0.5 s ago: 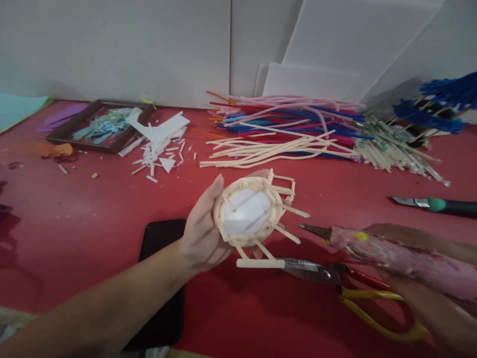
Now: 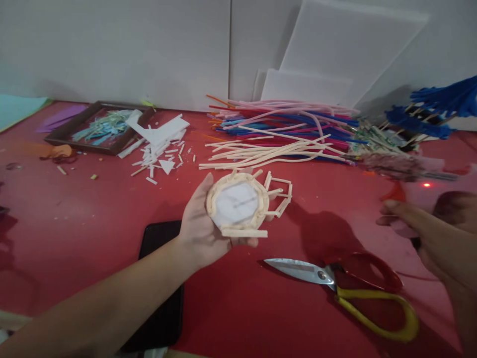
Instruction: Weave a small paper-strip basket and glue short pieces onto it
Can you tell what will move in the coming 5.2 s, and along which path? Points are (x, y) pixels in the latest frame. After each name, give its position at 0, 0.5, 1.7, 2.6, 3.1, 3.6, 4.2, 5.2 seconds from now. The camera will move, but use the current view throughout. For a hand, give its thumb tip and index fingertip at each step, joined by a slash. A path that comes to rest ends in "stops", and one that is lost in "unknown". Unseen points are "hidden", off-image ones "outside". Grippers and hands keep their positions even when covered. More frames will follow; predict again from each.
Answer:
pink hot glue gun: (406, 169) (361, 204) (401, 239) stops
short cream rolled paper piece: (283, 207) (283, 207) (297, 215) (310, 208) (288, 203) (282, 209) stops
left hand: (218, 175)/(256, 174) (220, 178)/(256, 178) (217, 180)/(261, 181) (195, 183)/(227, 163) (193, 185)/(219, 160) (193, 186)/(220, 162) (198, 187)/(218, 161) (204, 180)/(230, 158)
right hand: (379, 198)/(397, 218) (369, 217)/(376, 228) (308, 204)/(304, 208) (283, 193)/(310, 210) (276, 193)/(297, 205) (269, 199)/(293, 211) (275, 207)/(285, 207) (282, 203)/(289, 215)

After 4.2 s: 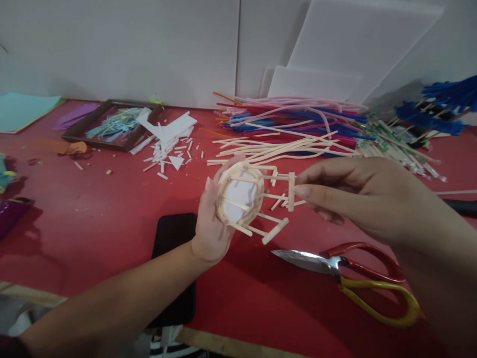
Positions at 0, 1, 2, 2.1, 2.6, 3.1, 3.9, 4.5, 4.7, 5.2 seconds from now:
small woven paper basket: (240, 194) (242, 195) (241, 195) (242, 195) (243, 196) (243, 194) (244, 195) (249, 204) stops
short cream rolled paper piece: (291, 192) (292, 193) (292, 194) (292, 194) (292, 194) (282, 186) (284, 191) (290, 207) stops
left hand: (208, 180)/(226, 156) (214, 174)/(239, 153) (215, 173)/(240, 151) (214, 173)/(239, 152) (214, 175)/(239, 153) (223, 171)/(261, 172) (222, 172)/(259, 171) (235, 178)/(270, 171) (230, 175)/(269, 170) (238, 179)/(274, 172)
right hand: (285, 196)/(292, 198) (291, 194)/(296, 205) (285, 197)/(302, 209) (286, 197)/(300, 208) (287, 197)/(300, 208) (293, 191)/(294, 169) (280, 205)/(272, 172) (282, 190)/(276, 200) (282, 190)/(275, 198) (281, 220)/(273, 203)

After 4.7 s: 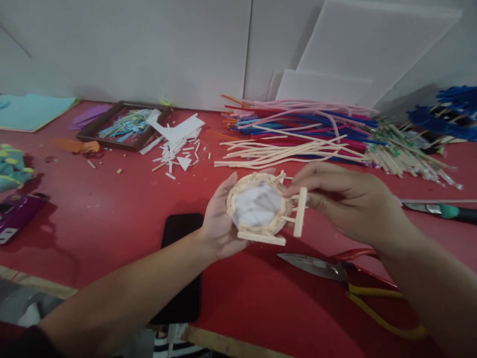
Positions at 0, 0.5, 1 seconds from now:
short cream rolled paper piece: (300, 212) (298, 212) (306, 223)
right hand: (291, 193)/(283, 200) (290, 222)/(282, 205) (281, 224)/(280, 220)

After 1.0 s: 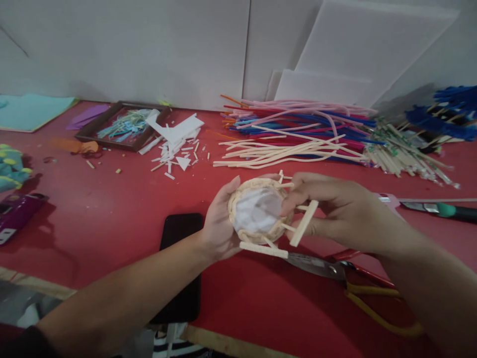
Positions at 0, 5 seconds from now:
short cream rolled paper piece: (304, 223) (260, 229)
left hand: (241, 180)/(280, 175) (251, 184)/(291, 190)

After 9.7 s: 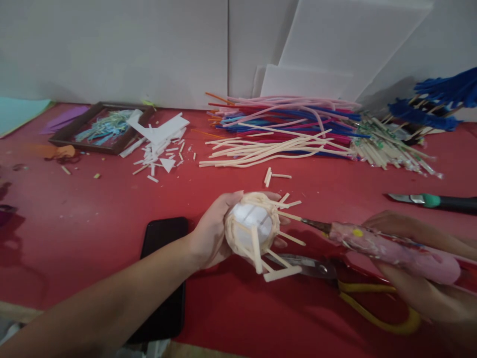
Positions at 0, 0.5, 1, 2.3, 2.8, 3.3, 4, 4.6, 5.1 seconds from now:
pink hot glue gun: (389, 250) hidden hidden (376, 247) (376, 246) (377, 245) (380, 252) (373, 258) (379, 250)
short cream rolled paper piece: (256, 250) (258, 254) (262, 242) (267, 249) (264, 251) (267, 255) (266, 259) (271, 259) (268, 256)
left hand: (243, 194)/(280, 200) (246, 194)/(280, 202) (243, 190)/(275, 196) (244, 189)/(280, 190) (248, 189)/(278, 196) stops

